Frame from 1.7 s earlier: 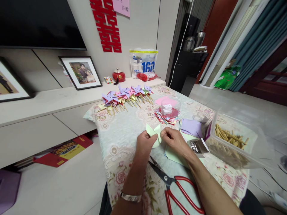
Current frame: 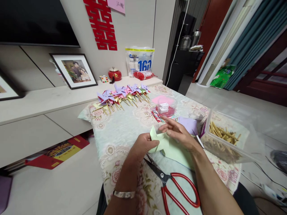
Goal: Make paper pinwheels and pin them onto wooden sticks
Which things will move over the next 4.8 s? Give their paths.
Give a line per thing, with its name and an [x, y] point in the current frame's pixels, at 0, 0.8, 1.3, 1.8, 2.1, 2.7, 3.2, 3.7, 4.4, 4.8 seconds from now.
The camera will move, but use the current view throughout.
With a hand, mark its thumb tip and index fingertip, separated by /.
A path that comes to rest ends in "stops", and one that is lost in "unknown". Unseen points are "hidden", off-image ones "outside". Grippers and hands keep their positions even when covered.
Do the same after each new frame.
light green paper pinwheel: [158, 142] [158, 141] [158, 130] [155, 130] [154, 130] [152, 131] [151, 132] [150, 131] [150, 133] [151, 133]
left hand: [162, 143]/[162, 140] [161, 146]/[163, 142] [155, 130]/[157, 131] [160, 131]/[158, 127] [158, 131]/[157, 127] [155, 132]/[154, 127] [152, 131]/[152, 127] [151, 131]/[152, 127] [154, 133]/[153, 128] [154, 132]/[153, 130]
right hand: [166, 132]/[161, 117] [164, 144]/[155, 125] [161, 133]/[161, 116] [158, 131]/[160, 117] [157, 132]/[158, 119] [159, 130]/[157, 122] [160, 134]/[156, 126] [160, 137]/[156, 135] [160, 139]/[154, 138] [160, 138]/[153, 137]

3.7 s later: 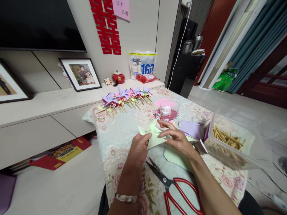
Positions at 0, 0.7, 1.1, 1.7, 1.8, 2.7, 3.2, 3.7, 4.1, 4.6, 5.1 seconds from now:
left hand: [154, 134]/[154, 130] [157, 136]/[156, 131] [157, 135]/[156, 132] [157, 135]/[156, 132] [157, 135]/[156, 131] [161, 137]/[159, 133] [159, 137]/[159, 135] stops

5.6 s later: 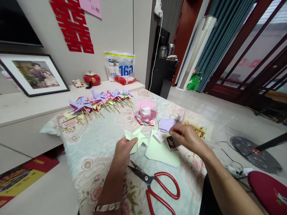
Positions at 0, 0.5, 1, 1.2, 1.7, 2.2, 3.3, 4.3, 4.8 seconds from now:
right hand: [171, 132]/[171, 136] [175, 143]/[172, 146] [173, 144]/[171, 144] [173, 144]/[171, 145] [174, 145]/[170, 145] [174, 144]/[171, 145] [174, 145]/[170, 145] [174, 145]/[170, 144] [173, 142]/[171, 146]

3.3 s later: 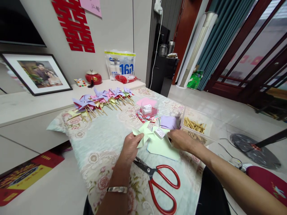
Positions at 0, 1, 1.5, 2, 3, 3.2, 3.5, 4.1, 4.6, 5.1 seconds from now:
light green paper pinwheel: [144, 133] [144, 133] [144, 133] [144, 133] [147, 133] [147, 132] [147, 133] [149, 134] stops
small metal thumbtack: hidden hidden hidden [160, 139] [153, 138] [151, 137] [149, 137] [151, 136] stops
left hand: [146, 134]/[145, 132] [146, 134]/[145, 131] [146, 134]/[145, 131] [146, 134]/[145, 131] [151, 135]/[149, 133] [151, 135]/[150, 133] [151, 133]/[151, 131] [152, 135]/[151, 132] [152, 135]/[150, 134] [151, 136]/[150, 134]
right hand: [175, 140]/[171, 140] [175, 140]/[171, 140] [174, 138]/[171, 141] [165, 143]/[161, 141] [150, 138]/[148, 140] [151, 137]/[149, 140] [152, 136]/[151, 139] [153, 136]/[153, 138] stops

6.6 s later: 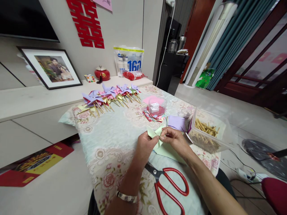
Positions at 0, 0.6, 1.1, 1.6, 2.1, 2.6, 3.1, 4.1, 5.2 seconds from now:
right hand: [160, 138]/[162, 139] [161, 138]/[163, 139] [162, 140]/[164, 139] [161, 138]/[163, 138] [158, 137]/[164, 135] [158, 138]/[164, 136] [159, 137]/[164, 136] [159, 136]/[162, 123] [157, 133]/[160, 117]

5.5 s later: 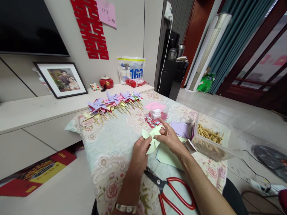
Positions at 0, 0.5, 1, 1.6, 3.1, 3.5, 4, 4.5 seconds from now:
light green paper pinwheel: [152, 137] [150, 137] [153, 140] hidden hidden [175, 127] [171, 137] [170, 138]
thin wooden stick: hidden hidden hidden hidden [190, 119] [154, 130] [155, 134] [163, 135]
left hand: [154, 136]/[155, 134] [153, 136]/[152, 132] [156, 139]/[154, 136] [182, 132]/[183, 128] [191, 128]/[187, 128] [157, 130]/[154, 128] [158, 134]/[157, 131] [162, 139]/[162, 141]
right hand: [155, 137]/[158, 118] [156, 131]/[154, 133] [154, 140]/[155, 141] unknown

